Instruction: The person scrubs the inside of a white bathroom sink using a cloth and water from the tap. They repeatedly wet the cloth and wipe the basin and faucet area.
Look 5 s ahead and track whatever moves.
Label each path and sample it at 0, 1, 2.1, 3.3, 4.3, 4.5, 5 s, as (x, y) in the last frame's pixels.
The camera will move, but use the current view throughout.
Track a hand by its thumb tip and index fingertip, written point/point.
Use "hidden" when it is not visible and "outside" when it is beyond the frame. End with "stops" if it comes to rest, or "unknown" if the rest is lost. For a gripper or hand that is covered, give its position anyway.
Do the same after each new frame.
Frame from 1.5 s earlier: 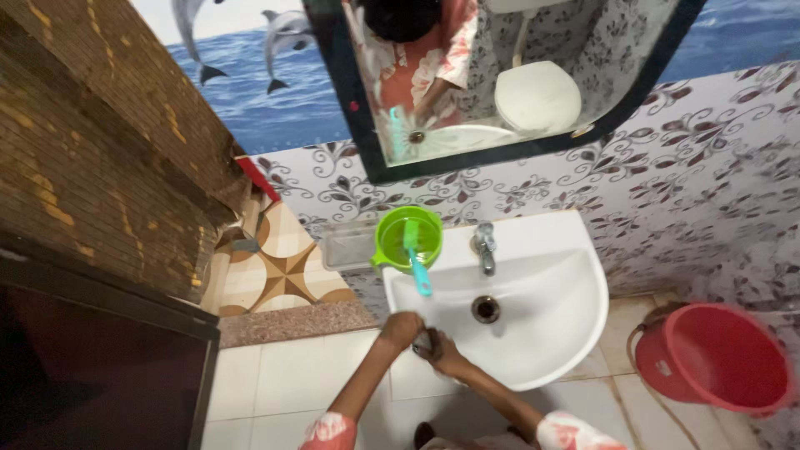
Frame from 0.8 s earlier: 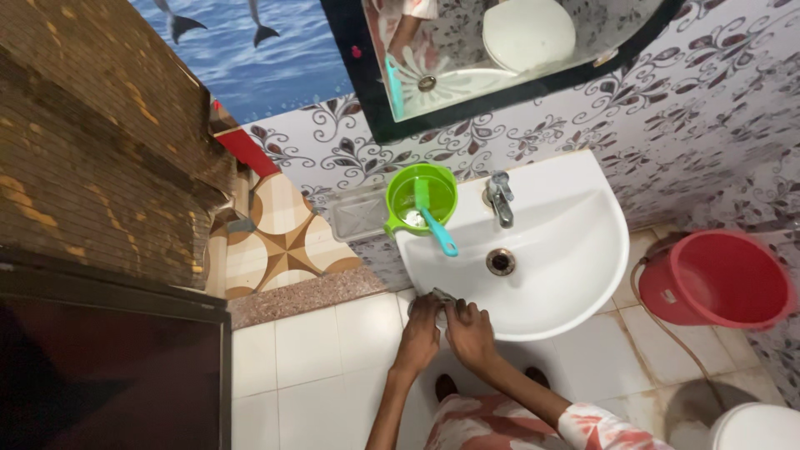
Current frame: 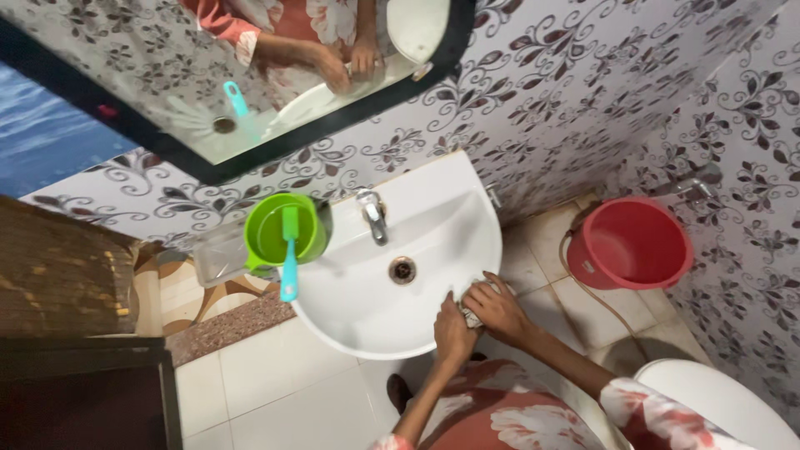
small grey cloth: (471, 311) (472, 204) hidden (279, 348) (281, 342) (281, 341) (307, 337)
left hand: (479, 327)/(453, 297) (491, 222)/(473, 204) (381, 341)/(387, 331) (252, 326)/(267, 323) (269, 314)/(274, 309) (265, 316)/(271, 310) (285, 351)/(310, 338)
right hand: (476, 316)/(467, 301) (488, 216)/(478, 197) (365, 362)/(374, 342) (262, 337)/(276, 328) (270, 321)/(282, 315) (262, 325)/(273, 318) (281, 364)/(300, 348)

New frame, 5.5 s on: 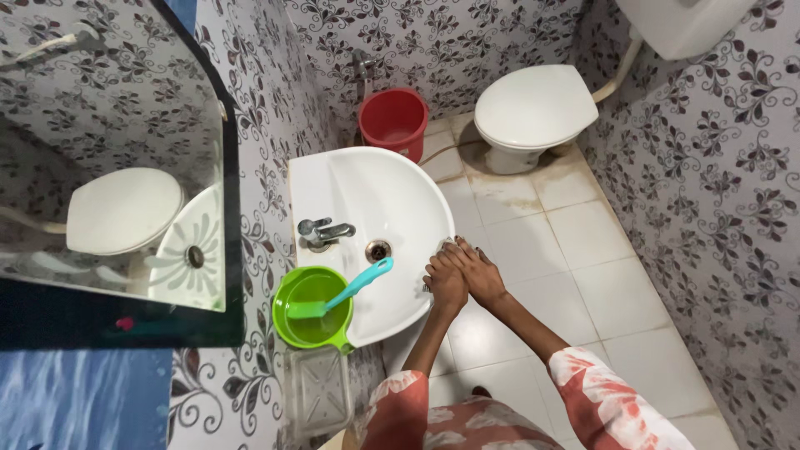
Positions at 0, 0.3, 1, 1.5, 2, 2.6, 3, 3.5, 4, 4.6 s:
small grey cloth: (441, 254) (437, 234) (409, 304) (432, 293) (440, 264) (397, 320) (422, 298) (419, 313) (373, 340) (387, 333)
left hand: (459, 273)/(442, 255) (459, 252)/(437, 234) (412, 334)/(407, 310) (445, 306)/(437, 290) (447, 289)/(439, 273) (405, 341)/(395, 319) (439, 314)/(430, 299) (429, 331)/(421, 318) (381, 362)/(370, 340) (397, 356)/(385, 334)
right hand: (457, 271)/(446, 249) (453, 250)/(441, 229) (426, 338)/(416, 309) (449, 312)/(441, 287) (449, 289)/(443, 267) (419, 342)/(404, 320) (448, 316)/(435, 295) (434, 335)/(424, 312) (384, 361)/(375, 342) (402, 357)/(390, 335)

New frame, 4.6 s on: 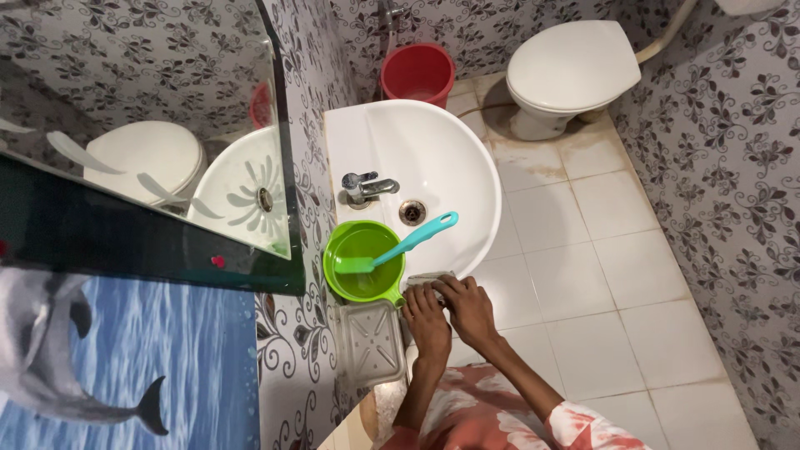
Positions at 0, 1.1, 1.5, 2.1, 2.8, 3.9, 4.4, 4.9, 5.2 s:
small grey cloth: (430, 281) (482, 194) (483, 226) (460, 258) (479, 207) (466, 252) (465, 251) (453, 247) (461, 245)
left hand: (439, 304)/(427, 283) (490, 217)/(475, 197) (482, 250)/(475, 234) (467, 268)/(460, 257) (484, 223)/(472, 212) (467, 261)/(461, 254) (467, 259)/(459, 252) (467, 260)/(460, 252) (476, 255)/(464, 244)
right hand: (448, 303)/(435, 282) (491, 197)/(482, 192) (491, 237)/(482, 231) (477, 267)/(468, 252) (490, 208)/(480, 206) (476, 258)/(468, 249) (475, 257)/(468, 248) (477, 263)/(469, 246) (472, 260)/(474, 241)

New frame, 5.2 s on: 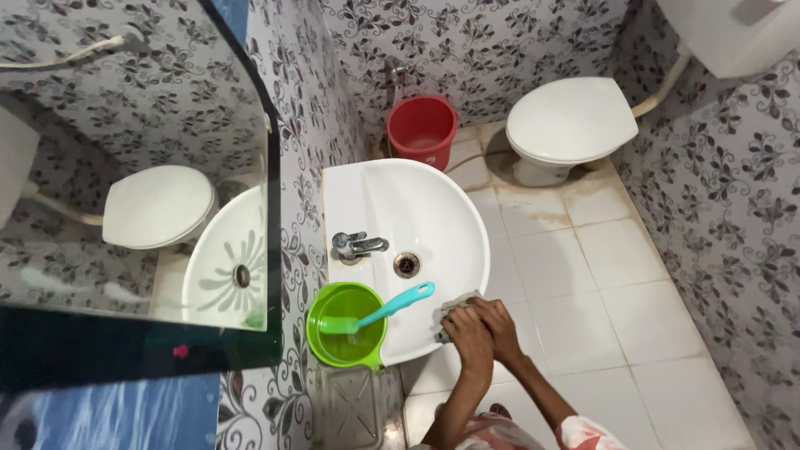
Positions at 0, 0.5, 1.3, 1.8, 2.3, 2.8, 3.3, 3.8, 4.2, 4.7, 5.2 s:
small grey cloth: (459, 309) (477, 256) (483, 247) (468, 269) (460, 221) (477, 222) (467, 254) (449, 187) (449, 188) (478, 232) (464, 221)
left hand: (474, 320)/(462, 307) (494, 269)/(480, 263) (491, 254)/(474, 252) (488, 281)/(472, 272) (477, 213)/(459, 216) (491, 234)/(473, 232) (485, 261)/(472, 256) (460, 190)/(445, 194) (460, 197)/(447, 195) (486, 240)/(476, 237) (479, 226)/(468, 225)
right hand: (470, 325)/(471, 305) (493, 263)/(484, 253) (496, 244)/(483, 241) (489, 271)/(479, 261) (477, 211)/(464, 206) (496, 227)/(481, 217) (488, 250)/(477, 246) (464, 179)/(450, 179) (464, 183)/(452, 180) (491, 233)/(478, 225) (483, 216)/(472, 213)

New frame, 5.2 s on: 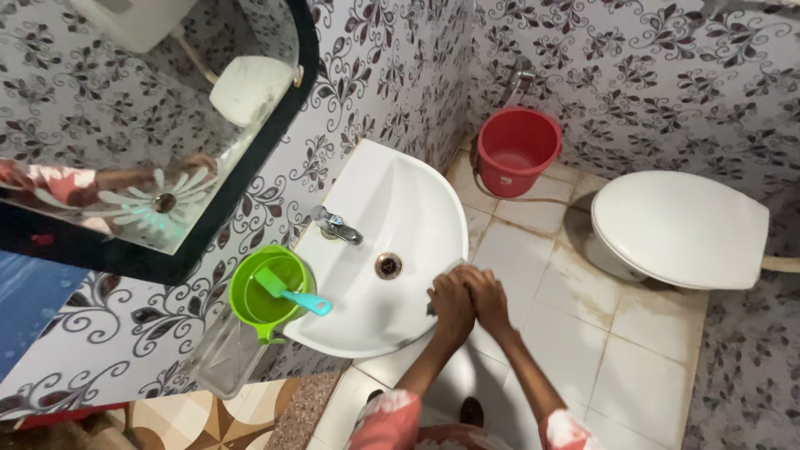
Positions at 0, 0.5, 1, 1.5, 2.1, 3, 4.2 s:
small grey cloth: (448, 276) (464, 250) (440, 312) (459, 270) (463, 262) (427, 321) (431, 327)
left hand: (464, 289)/(455, 281) (469, 265)/(458, 253) (441, 327)/(433, 313) (467, 287)/(458, 274) (468, 274)/(457, 262) (447, 320)/(442, 314) (438, 337)/(428, 316)
right hand: (463, 286)/(456, 276) (468, 258)/(462, 247) (448, 330)/(441, 309) (467, 278)/(458, 269) (470, 270)/(462, 256) (449, 314)/(444, 304) (443, 339)/(433, 313)

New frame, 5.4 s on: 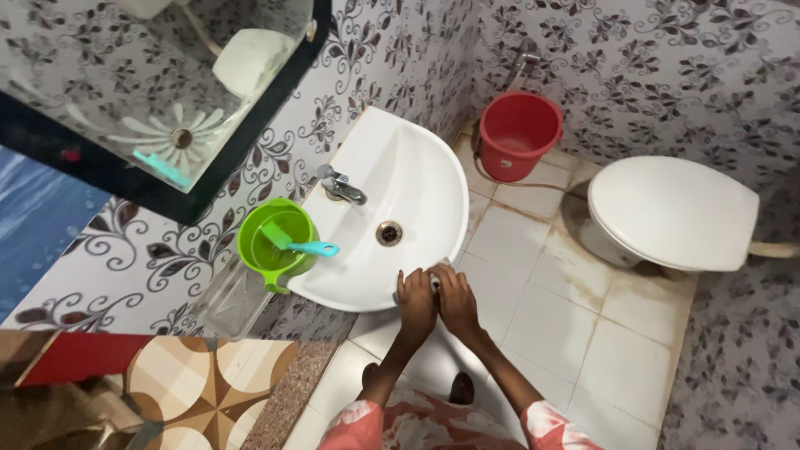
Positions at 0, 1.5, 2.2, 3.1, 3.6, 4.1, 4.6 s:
small grey cloth: (432, 280) (431, 283) (442, 260) (454, 198) (454, 245) (456, 227) (449, 183)
left hand: (437, 289)/(429, 273) (436, 295)/(432, 280) (458, 267)/(445, 254) (464, 206)/(455, 197) (459, 254)/(450, 244) (472, 232)/(459, 224) (458, 176)/(447, 173)
right hand: (441, 288)/(433, 270) (444, 297)/(434, 277) (457, 257)/(448, 245) (467, 196)/(456, 188) (468, 247)/(454, 239) (464, 221)/(459, 212) (457, 168)/(447, 159)

